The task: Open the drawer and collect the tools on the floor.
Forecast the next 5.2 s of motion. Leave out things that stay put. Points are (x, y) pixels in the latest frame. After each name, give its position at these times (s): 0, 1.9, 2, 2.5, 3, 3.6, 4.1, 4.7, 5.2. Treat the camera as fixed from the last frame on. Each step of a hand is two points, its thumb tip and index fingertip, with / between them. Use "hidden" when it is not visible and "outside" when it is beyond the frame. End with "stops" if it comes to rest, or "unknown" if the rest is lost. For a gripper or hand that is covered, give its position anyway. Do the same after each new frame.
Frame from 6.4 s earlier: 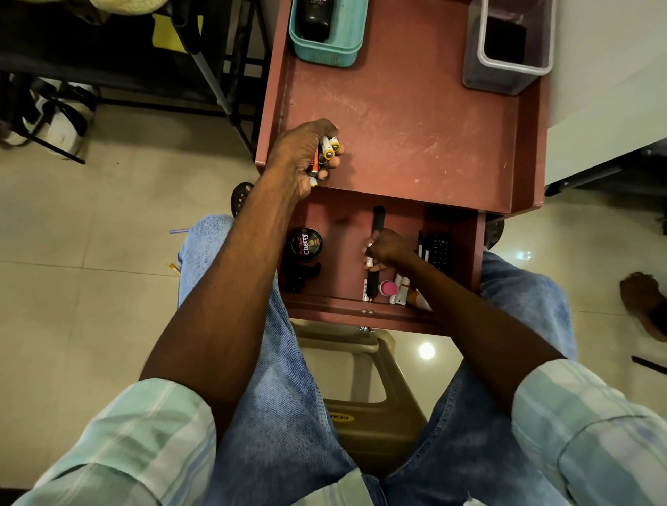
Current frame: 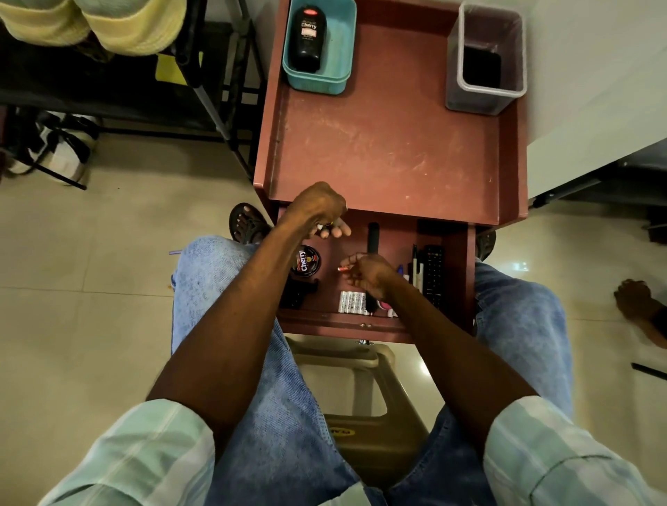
red battery: (344, 269) (336, 302) stops
white battery: hidden (333, 283) (331, 291) (330, 301) stops
white battery: hidden hidden hidden hidden (349, 258) (325, 285) (323, 300) stops
right hand: (353, 270)/(346, 267) (337, 284)/(329, 278) (336, 287)/(325, 283) (339, 290)/(335, 285) (349, 235)/(337, 244) (331, 274)/(322, 272) (329, 293)/(321, 291) (331, 216)/(327, 217) (169, 190)/(178, 197)

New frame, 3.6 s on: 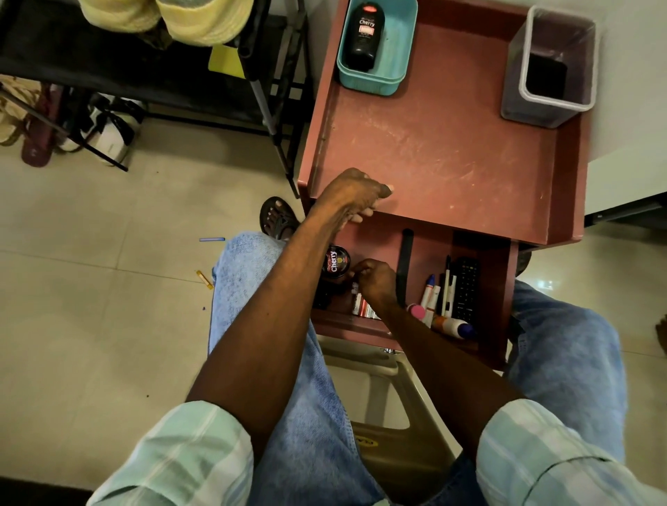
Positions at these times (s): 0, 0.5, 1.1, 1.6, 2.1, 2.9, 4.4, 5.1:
white battery: (354, 288) (351, 303) stops
small blue stick tool: (212, 239) (212, 239) (212, 239) (212, 239) (212, 239) (205, 244) (468, 287) (376, 272)
small yellow tool: (204, 279) (204, 279) (204, 279) (204, 279) (204, 279) (202, 280) (393, 263) (351, 233)
left hand: (390, 186)/(381, 194) (389, 184)/(379, 191) (330, 181)/(339, 184) (132, 237)/(144, 241) (170, 280)/(173, 281) (203, 279)/(202, 284) (392, 258)/(395, 264) (352, 222)/(350, 229)
right hand: (362, 278)/(352, 274) (357, 296)/(349, 293) (374, 220)/(369, 220) (217, 181)/(225, 188) (226, 217)/(233, 218) (217, 243)/(218, 240) (479, 290)/(463, 287) (392, 264)/(384, 265)

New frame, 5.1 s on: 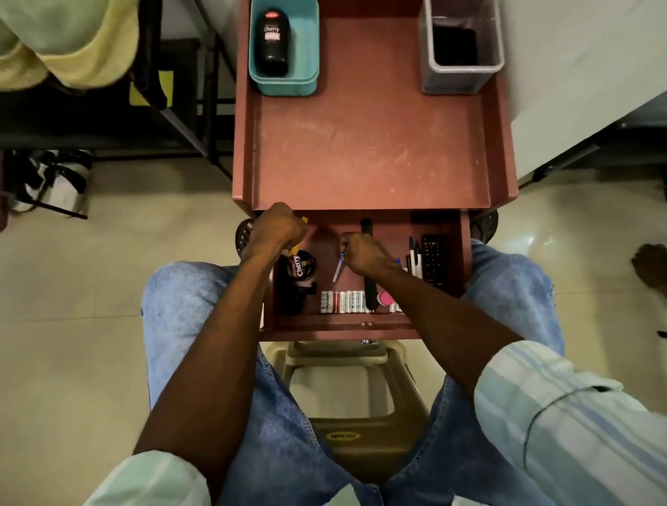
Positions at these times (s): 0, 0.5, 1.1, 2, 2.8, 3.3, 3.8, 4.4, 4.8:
small blue stick tool: (339, 268) (358, 263) (385, 272) (387, 285) (376, 281) stops
small yellow tool: (299, 236) (310, 234) (324, 231) (331, 222) (340, 237) (379, 269) (385, 275) (381, 281) (382, 283)
left hand: (296, 226)/(297, 232) (311, 225)/(307, 226) (326, 227)/(319, 229) (330, 227)/(322, 224) (341, 232)/(341, 236) (378, 258)/(374, 261) (355, 235)/(349, 241) (355, 242)/(344, 249) (349, 263)/(341, 253)
right hand: (352, 257)/(344, 260) (362, 251)/(359, 255) (390, 254)/(384, 255) (389, 263)/(382, 263) (388, 258)/(386, 258) (389, 252)/(384, 250) (391, 264)/(381, 261) (390, 273)/(384, 270) (399, 269)/(393, 271)

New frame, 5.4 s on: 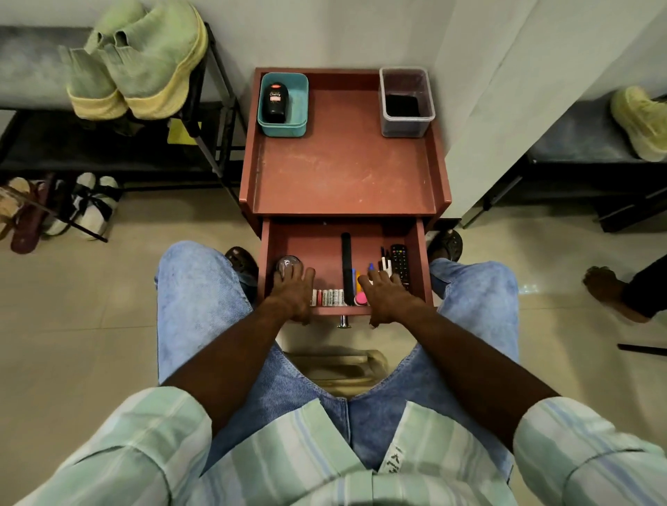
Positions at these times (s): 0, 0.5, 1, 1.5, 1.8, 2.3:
red-brown drawer: (343, 267) (343, 240) (344, 229) (343, 223) stops
left hand: (308, 327)/(310, 276) (310, 257)/(305, 214) (316, 238)/(311, 194) (312, 226)/(312, 190) (310, 218)/(309, 188) (313, 229)/(308, 186)
right hand: (372, 326)/(362, 272) (375, 267)/(371, 215) (368, 243)/(367, 198) (371, 235)/(369, 202) (374, 229)/(369, 199) (363, 223)/(364, 199)

